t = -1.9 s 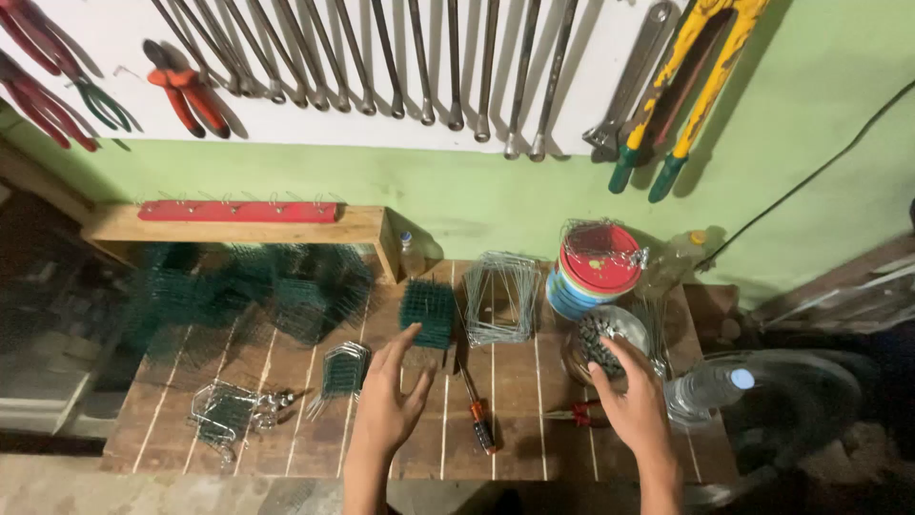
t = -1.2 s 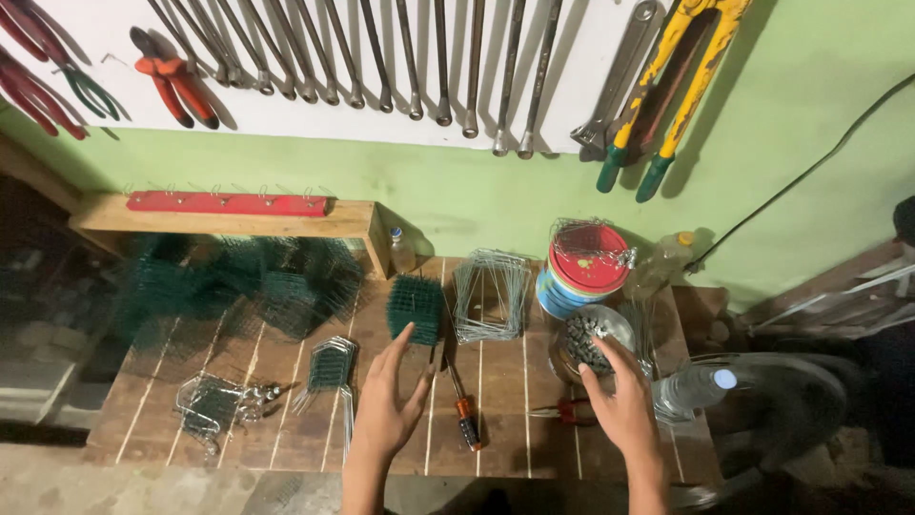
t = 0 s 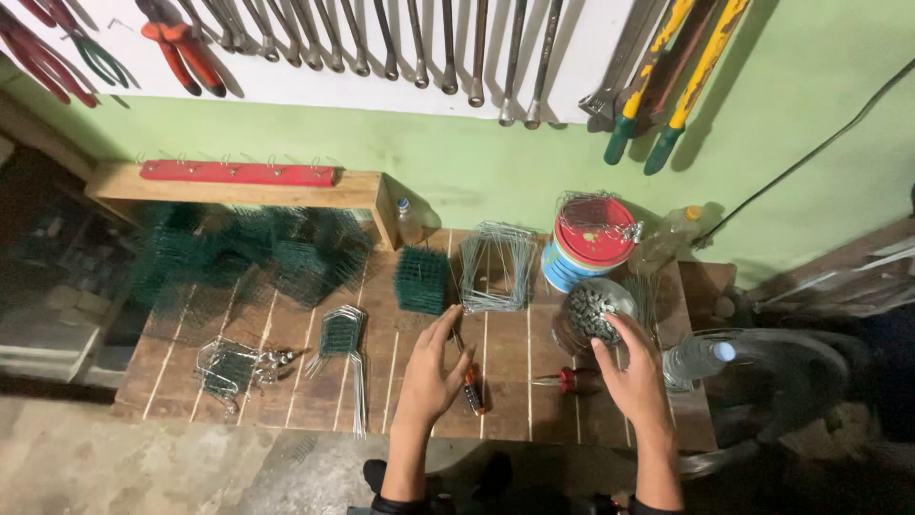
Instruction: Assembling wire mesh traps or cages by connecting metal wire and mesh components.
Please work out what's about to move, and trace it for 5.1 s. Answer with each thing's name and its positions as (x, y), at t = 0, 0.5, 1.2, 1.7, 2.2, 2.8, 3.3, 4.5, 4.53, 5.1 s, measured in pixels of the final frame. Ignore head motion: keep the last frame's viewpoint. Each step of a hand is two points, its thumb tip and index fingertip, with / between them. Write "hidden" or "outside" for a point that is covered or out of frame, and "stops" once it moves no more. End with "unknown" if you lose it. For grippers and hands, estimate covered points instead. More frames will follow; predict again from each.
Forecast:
arched wire frame with green mesh: (340, 332) (340, 332) (340, 332) (340, 332) (340, 332) (340, 332) (340, 332) (325, 326) (323, 325) (295, 294)
left hand: (470, 349)/(456, 307) (446, 347)/(433, 307) (449, 363)/(440, 321) (440, 366)/(426, 330) (352, 359)/(348, 316) (339, 371)/(316, 341) (332, 377)/(317, 351) (323, 356)/(321, 334) (322, 352)/(318, 331) (265, 326)/(273, 310)
right hand: (595, 340)/(608, 315) (581, 334)/(593, 308) (577, 341)/(589, 316) (569, 341)/(580, 316) (501, 342)/(510, 314) (394, 373)/(392, 347) (366, 386)/(370, 366) (344, 367)/(365, 342) (343, 364)/(363, 339) (355, 347)/(365, 327)

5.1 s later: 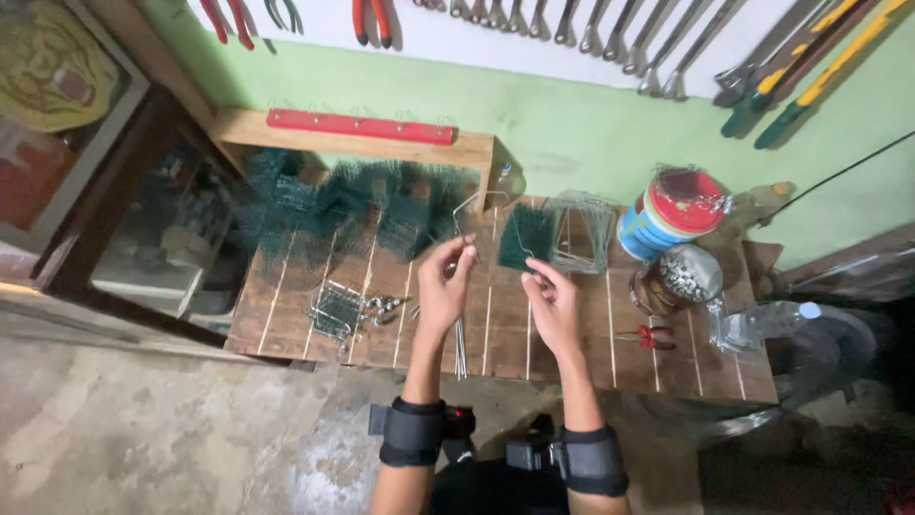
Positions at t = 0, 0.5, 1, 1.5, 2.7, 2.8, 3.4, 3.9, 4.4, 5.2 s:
arched wire frame with green mesh: (490, 225) (525, 230) (559, 214) (626, 189) (652, 221) (633, 222) (576, 206) (546, 204) (519, 230) (446, 240)
left hand: (470, 250)/(471, 237) (505, 254)/(501, 243) (537, 234)/(538, 226) (607, 218)/(599, 198) (644, 221)/(636, 210) (618, 221)/(619, 217) (557, 204)/(562, 194) (483, 204)/(468, 172) (464, 227)/(453, 205) (429, 232)/(418, 222)
right hand: (524, 279)/(527, 264) (550, 282)/(561, 258) (591, 240)/(593, 224) (659, 224)/(656, 216) (670, 237)/(661, 224) (650, 243)/(639, 230) (605, 224)/(597, 202) (585, 205)/(588, 194) (571, 234)/(573, 231) (494, 281)/(488, 271)

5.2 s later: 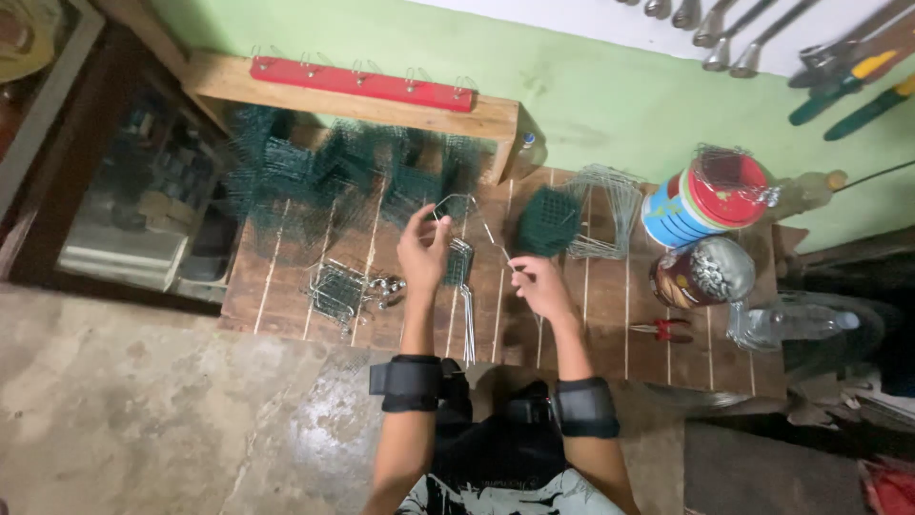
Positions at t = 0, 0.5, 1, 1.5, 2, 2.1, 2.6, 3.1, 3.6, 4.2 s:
arched wire frame with green mesh: (465, 229) (456, 261) (457, 267) (461, 267) (460, 259) stops
left hand: (447, 223)/(433, 208) (458, 278)/(439, 261) (460, 286)/(437, 262) (470, 283)/(445, 255) (551, 288)/(524, 256) (576, 294)/(555, 261) (752, 327)/(749, 287) (765, 340)/(758, 306) (796, 346)/(795, 312) (775, 356)/(761, 334)
right hand: (515, 275)/(509, 264) (477, 325)/(479, 320) (470, 314)/(471, 312) (491, 309)/(495, 308) (586, 300)/(587, 289) (617, 307)/(618, 294) (839, 343)/(845, 329) (852, 356)/(855, 344) (870, 355)/(871, 343) (786, 349)/(781, 336)

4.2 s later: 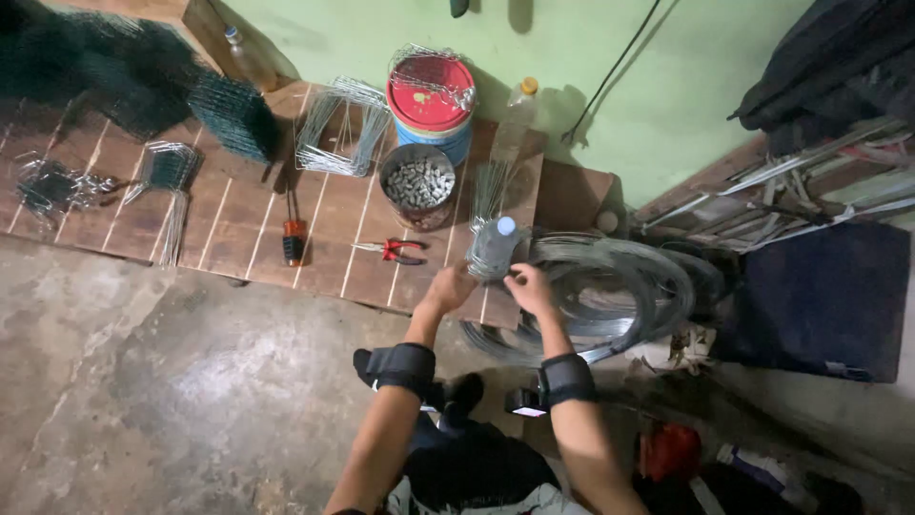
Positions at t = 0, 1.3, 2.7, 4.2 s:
U-shaped bent wire with long tail: hidden (484, 263) (471, 249) (248, 216)
left hand: (477, 280)/(471, 259) (466, 294)/(456, 276) (446, 247)/(444, 224) (204, 239)/(204, 215)
right hand: (505, 278)/(510, 268) (502, 266)/(500, 265) (493, 265)/(492, 255) (300, 237)/(302, 220)

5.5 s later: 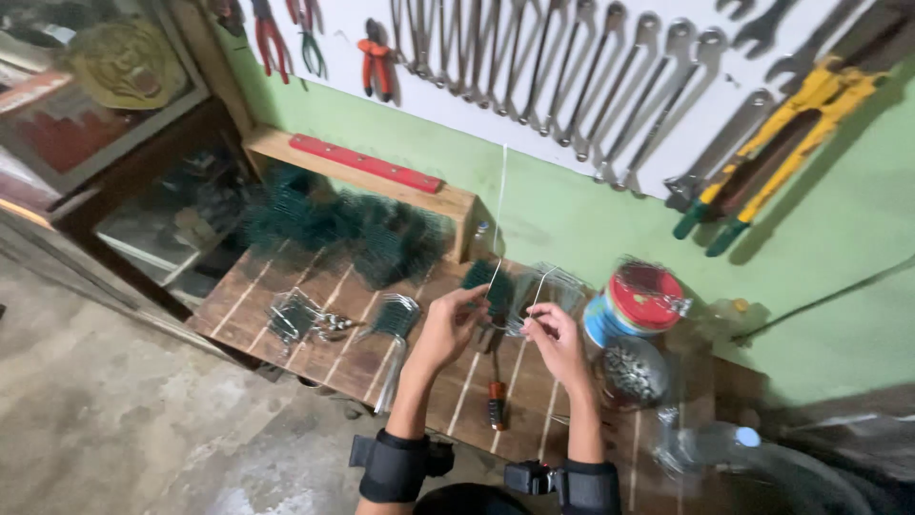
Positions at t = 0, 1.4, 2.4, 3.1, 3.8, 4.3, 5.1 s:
U-shaped bent wire with long tail: (512, 298) (405, 237) (392, 239) (388, 236) (398, 227) (415, 218) (434, 246)
small green wire mesh panel: hidden (488, 285) (488, 285) (488, 285) (506, 279) (505, 248) (484, 277)
left hand: (484, 311)/(488, 286) (387, 250)/(389, 237) (373, 254)/(377, 239) (372, 247)/(375, 233) (384, 241)/(384, 229) (399, 233)/(399, 215) (414, 253)/(419, 232)
right hand: (529, 322)/(528, 314) (482, 295)/(513, 241) (491, 284)/(515, 239) (513, 301)/(546, 283) (504, 289)/(525, 258) (494, 262)/(516, 233) (456, 289)/(481, 262)

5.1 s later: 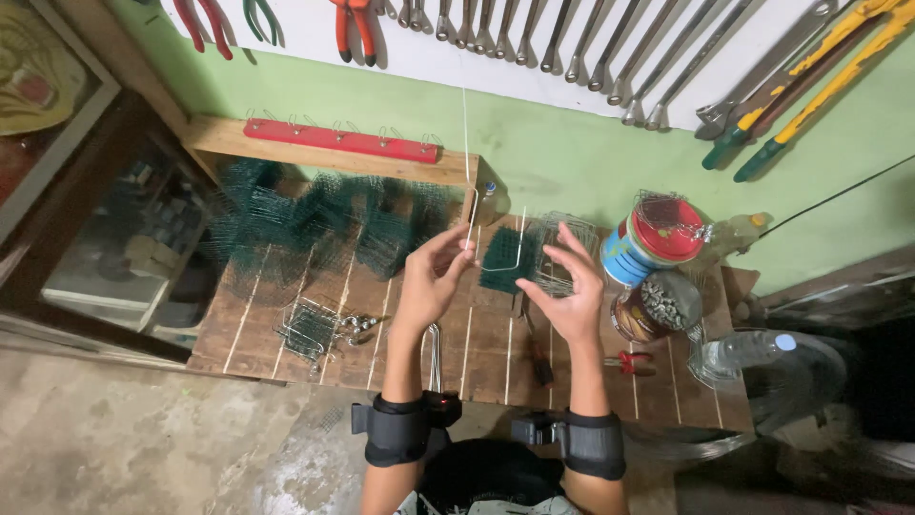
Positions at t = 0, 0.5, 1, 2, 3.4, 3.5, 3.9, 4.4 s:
U-shaped bent wire with long tail: (489, 240) (514, 252) (518, 253) (529, 262) (550, 290) (553, 292) (556, 293) (548, 294)
small green wire mesh panel: (546, 260) (576, 275) (580, 282) (564, 270) (571, 293) stops
left hand: (469, 253)/(465, 226) (488, 266)/(488, 236) (495, 267)/(496, 241) (492, 270)/(501, 244) (529, 293)/(537, 276) (530, 294)/(538, 277) (534, 292)/(542, 276) (525, 290)/(530, 275)
right hand: (522, 282)/(545, 247) (613, 278)/(595, 273) (598, 284)/(598, 268) (554, 270)/(572, 246) (585, 287)/(595, 276) (587, 293)/(595, 266) (587, 298)/(587, 279) (575, 301)/(574, 286)

